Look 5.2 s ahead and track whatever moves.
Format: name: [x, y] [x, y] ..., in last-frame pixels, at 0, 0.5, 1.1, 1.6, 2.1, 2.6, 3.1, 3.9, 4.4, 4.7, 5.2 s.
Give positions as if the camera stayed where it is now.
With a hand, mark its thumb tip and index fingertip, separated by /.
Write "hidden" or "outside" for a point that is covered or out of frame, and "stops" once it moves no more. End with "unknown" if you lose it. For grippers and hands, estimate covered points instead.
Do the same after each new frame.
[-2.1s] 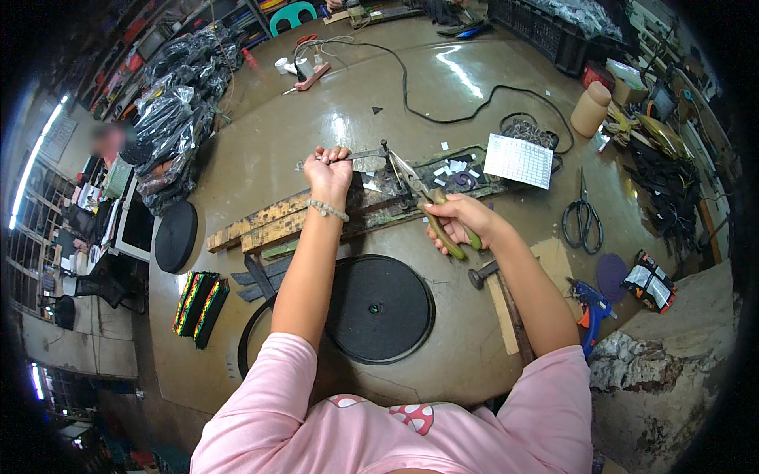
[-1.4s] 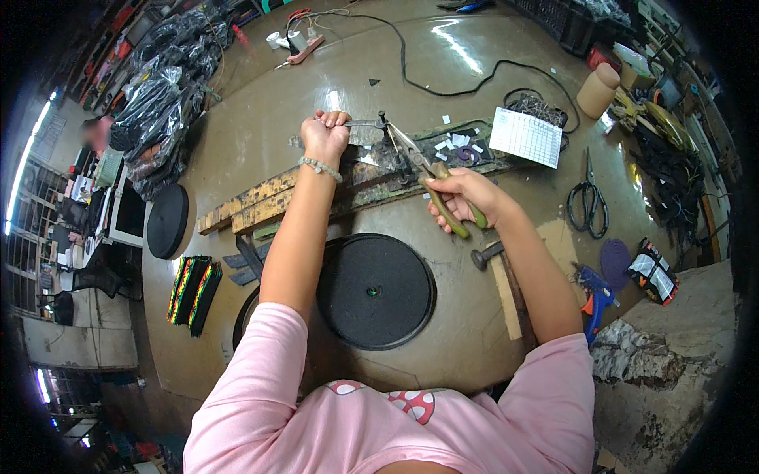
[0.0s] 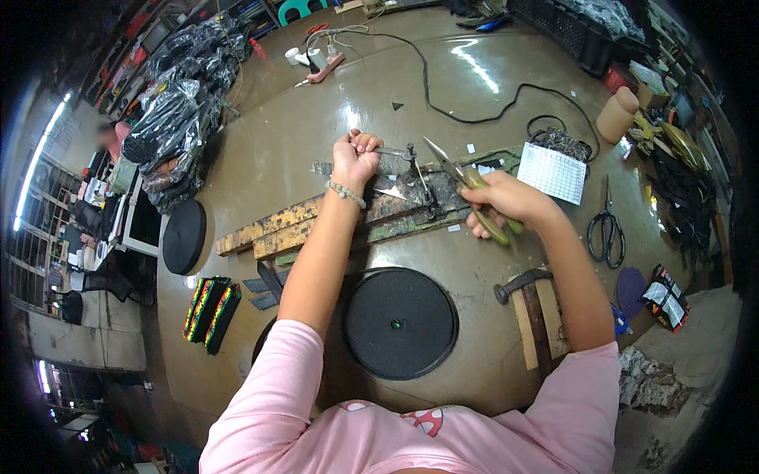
green-handled long-nose pliers: [466, 179] [463, 201] [466, 197] [464, 198] [473, 195] [468, 203] [470, 204] [455, 206] [461, 194] [453, 151] [508, 205]
metal open-end wrench: [379, 149] [377, 149] [382, 141] [391, 134] [404, 129] [406, 129] [396, 119] [359, 170] [364, 174] [362, 171] [348, 194]
left hand: [350, 131]/[352, 132] [347, 132]/[350, 131] [364, 113]/[360, 120] [387, 102]/[386, 103] [408, 94]/[398, 100] [412, 94]/[403, 100] [390, 85]/[381, 95] [346, 169]/[347, 169] [369, 183]/[359, 169] [370, 184]/[359, 170] [344, 176]/[340, 168]
right hand: [464, 193]/[471, 207] [457, 218]/[465, 231] [461, 212]/[471, 222] [456, 212]/[464, 222] [470, 213]/[470, 221] [466, 218]/[468, 228] [464, 220]/[466, 230] [450, 224]/[458, 237] [454, 211]/[465, 223] [442, 161]/[451, 175] [510, 224]/[525, 218]

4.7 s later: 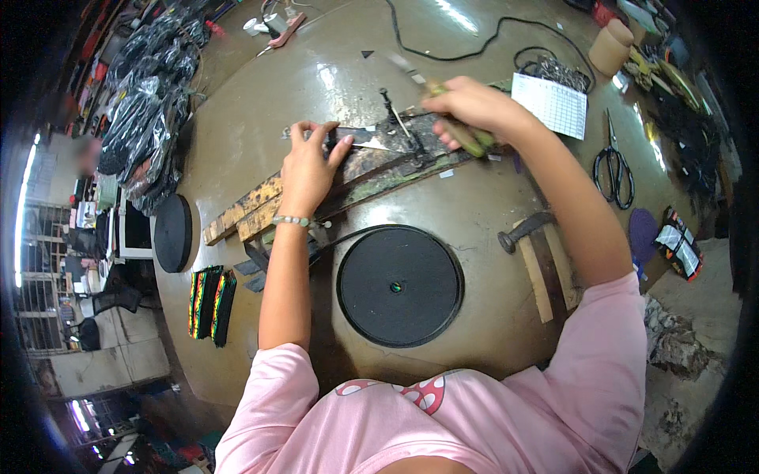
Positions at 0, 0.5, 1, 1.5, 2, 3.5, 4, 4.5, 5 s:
green-handled long-nose pliers: [434, 91] [505, 143] [488, 120] stops
metal open-end wrench: [337, 127] [321, 154] [281, 258] [449, 205] [479, 140] [469, 91] [472, 105] [459, 75] [450, 46]
left hand: [348, 139]/[334, 127] [313, 135]/[308, 128] [186, 233]/[199, 218] [393, 363]/[396, 352] [391, 344]/[393, 338] stops
right hand: [423, 103]/[435, 117] [508, 165]/[524, 157] [468, 188]/[474, 171] [461, 235]/[426, 228] [492, 155]/[485, 135] [473, 84]/[470, 83] [488, 109]/[488, 98] [454, 67]/[470, 79] [412, 9]/[446, 14]

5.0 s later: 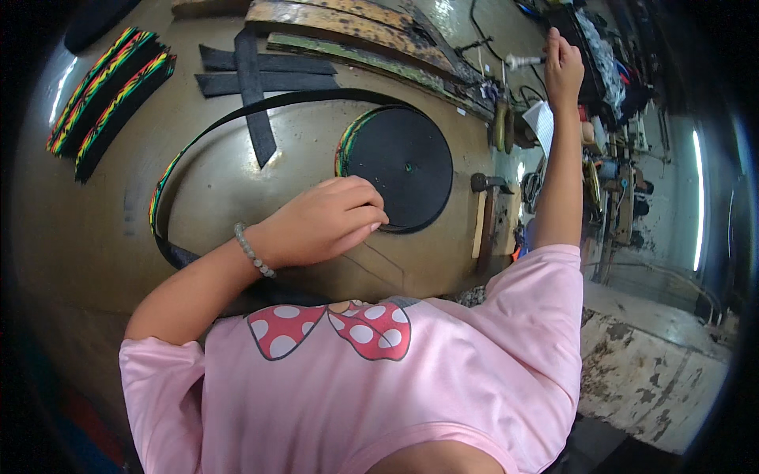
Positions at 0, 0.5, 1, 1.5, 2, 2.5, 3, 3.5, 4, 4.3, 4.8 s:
green-handled long-nose pliers: [503, 109] [503, 109] [503, 109] [503, 109] [503, 109] [503, 109] [503, 109] [503, 109] [496, 102] [518, 117] [493, 145]
metal open-end wrench: [534, 59] [512, 114] [512, 108] [515, 106] [515, 96] [519, 97] [523, 76] [551, 69] [496, 164] stops
right hand: [550, 34]/[547, 48] [513, 128]/[511, 125] [515, 119]/[508, 114] [510, 109]/[508, 115] [507, 96]/[506, 104] [508, 94]/[506, 103] [511, 56]/[514, 68] [540, 37]/[539, 55] [478, 108]/[494, 118] [507, 125]/[495, 135] [489, 165]/[488, 184]

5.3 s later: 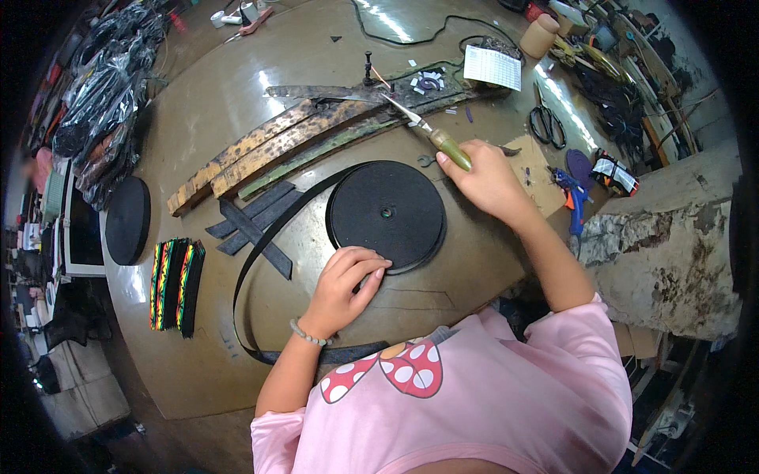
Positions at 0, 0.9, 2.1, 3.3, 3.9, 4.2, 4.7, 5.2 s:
green-handled long-nose pliers: [434, 134] [431, 159] [452, 138] [455, 126] [456, 128] [460, 126] [440, 148] [423, 156]
left hand: [380, 272]/[385, 265] [378, 270]/[383, 264] [294, 130]/[290, 121] [289, 132]/[286, 116] stops
right hand: [442, 155]/[457, 161] [435, 180]/[444, 197] [458, 153]/[466, 170] [468, 149]/[473, 161] [468, 149]/[476, 165] [471, 144]/[478, 158] [449, 175]/[458, 193] [419, 194]/[422, 208]

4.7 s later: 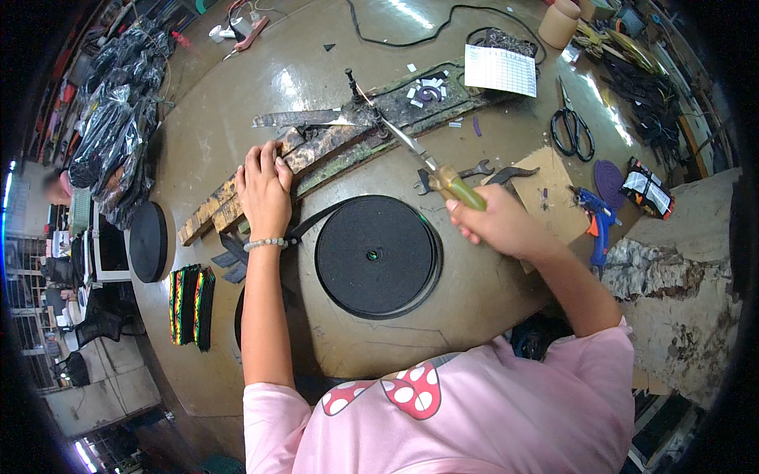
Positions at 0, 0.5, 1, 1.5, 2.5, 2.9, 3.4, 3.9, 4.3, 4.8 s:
green-handled long-nose pliers: [439, 174] [418, 185] [403, 187] [450, 183] [436, 173] [410, 184] [396, 188] [425, 167] [427, 152] [376, 176]
left hand: [279, 162]/[274, 145] [281, 161]/[274, 142] [282, 161]/[275, 144] [286, 161]/[276, 146] [377, 196]/[378, 185] [423, 196]/[437, 195] [409, 201]/[428, 198] [449, 161]/[468, 164] [447, 136]/[470, 143] [393, 152]/[418, 153]
right hand: [446, 207]/[458, 226] [411, 230]/[416, 244] [390, 233]/[393, 243] [459, 209]/[455, 216] [437, 208]/[449, 218] [410, 230]/[409, 214] [384, 247]/[404, 228] [454, 225]/[462, 202] [469, 204]/[479, 183] [413, 216]/[417, 192]

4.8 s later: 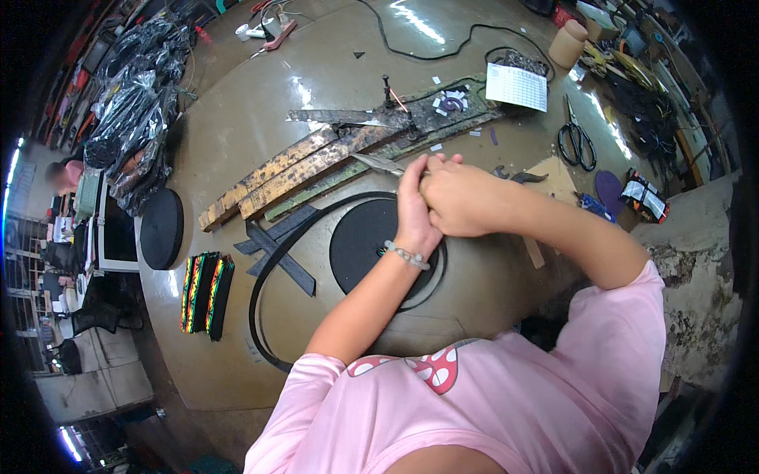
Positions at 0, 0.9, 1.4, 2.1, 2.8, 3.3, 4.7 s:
green-handled long-nose pliers: [406, 173] [410, 224] [408, 215] [411, 215] [413, 215] [414, 216] [403, 218]
metal open-end wrench: hidden [479, 170] [459, 97] [438, 93] [451, 99] [451, 127] [418, 151]
left hand: [423, 152]/[445, 155] [428, 244]/[437, 211] [429, 235]/[440, 203] [431, 233]/[441, 203] unknown
right hand: [438, 211]/[441, 191] [486, 174]/[487, 163] [467, 92]/[463, 88] [438, 91]/[438, 90] [453, 97]/[449, 96] [462, 138]/[454, 123] [413, 170]/[404, 173]

